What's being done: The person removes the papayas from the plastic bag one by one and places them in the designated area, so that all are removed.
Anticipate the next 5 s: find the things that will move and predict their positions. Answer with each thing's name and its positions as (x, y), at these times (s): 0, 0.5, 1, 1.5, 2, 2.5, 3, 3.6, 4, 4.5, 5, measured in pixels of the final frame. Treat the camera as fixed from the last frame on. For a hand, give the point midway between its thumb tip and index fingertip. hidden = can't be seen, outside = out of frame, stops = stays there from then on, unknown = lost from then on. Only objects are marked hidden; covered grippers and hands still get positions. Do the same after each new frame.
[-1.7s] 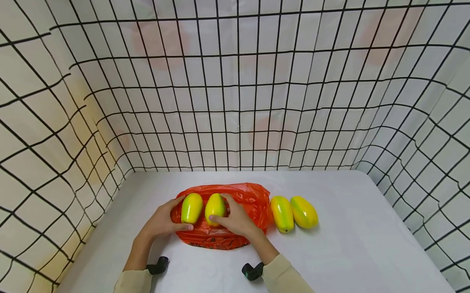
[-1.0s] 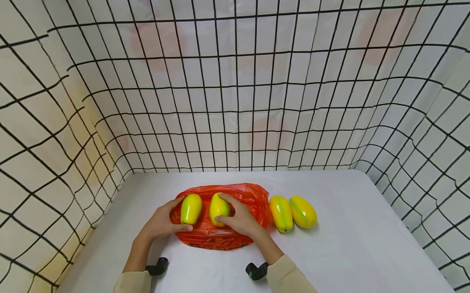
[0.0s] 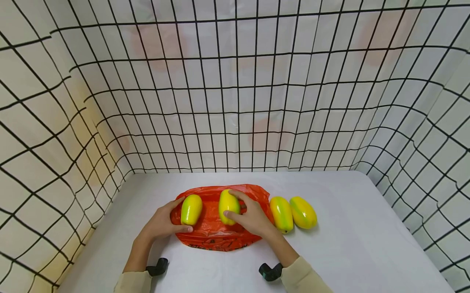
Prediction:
yellow-green papaya: (229, 207) (235, 204) (244, 201) (253, 198) (263, 196) (272, 195) (281, 193) (298, 191) (304, 192) (317, 193) (325, 196)
right hand: (230, 200) (236, 197) (245, 195) (255, 193) (265, 191) (275, 190) (284, 189) (301, 186) (308, 185) (321, 186) (328, 189)

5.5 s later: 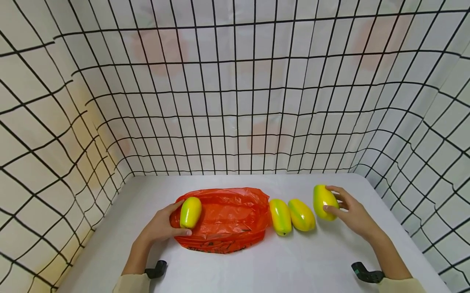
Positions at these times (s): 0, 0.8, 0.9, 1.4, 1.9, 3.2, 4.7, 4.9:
yellow-green papaya: (325, 203) (323, 208) (323, 208) (323, 211) (323, 214) stops
right hand: (328, 195) (325, 200) (325, 200) (325, 203) (324, 207) (331, 199) (293, 184) (285, 184)

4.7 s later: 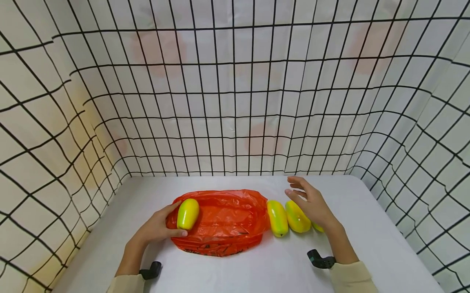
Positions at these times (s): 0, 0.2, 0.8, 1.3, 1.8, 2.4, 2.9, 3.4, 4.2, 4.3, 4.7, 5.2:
right hand: (290, 185) (282, 185) (260, 189) (246, 190) (232, 195) (220, 199) (213, 203) (205, 205) (201, 206) (199, 207) (195, 208) (191, 208)

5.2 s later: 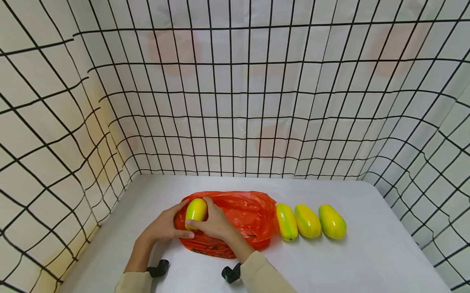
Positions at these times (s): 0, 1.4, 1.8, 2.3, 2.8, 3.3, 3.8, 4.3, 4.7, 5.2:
yellow-green papaya: (196, 214) (211, 211) (217, 212) (225, 211) (238, 208) (246, 206) (268, 201) (290, 200) (304, 202) (320, 203)
right hand: (199, 208) (212, 207) (219, 207) (227, 206) (240, 202) (249, 200) (271, 195) (294, 195) (308, 196) (324, 196)

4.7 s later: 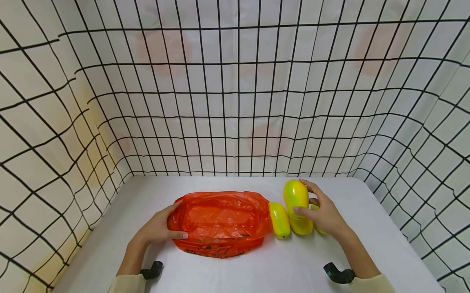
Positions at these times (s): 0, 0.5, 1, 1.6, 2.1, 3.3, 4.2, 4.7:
yellow-green papaya: (296, 199) (311, 200) (325, 201) (339, 204) (345, 207) (345, 214) stops
right hand: (299, 193) (315, 193) (329, 193) (343, 195) (350, 199) (347, 205) stops

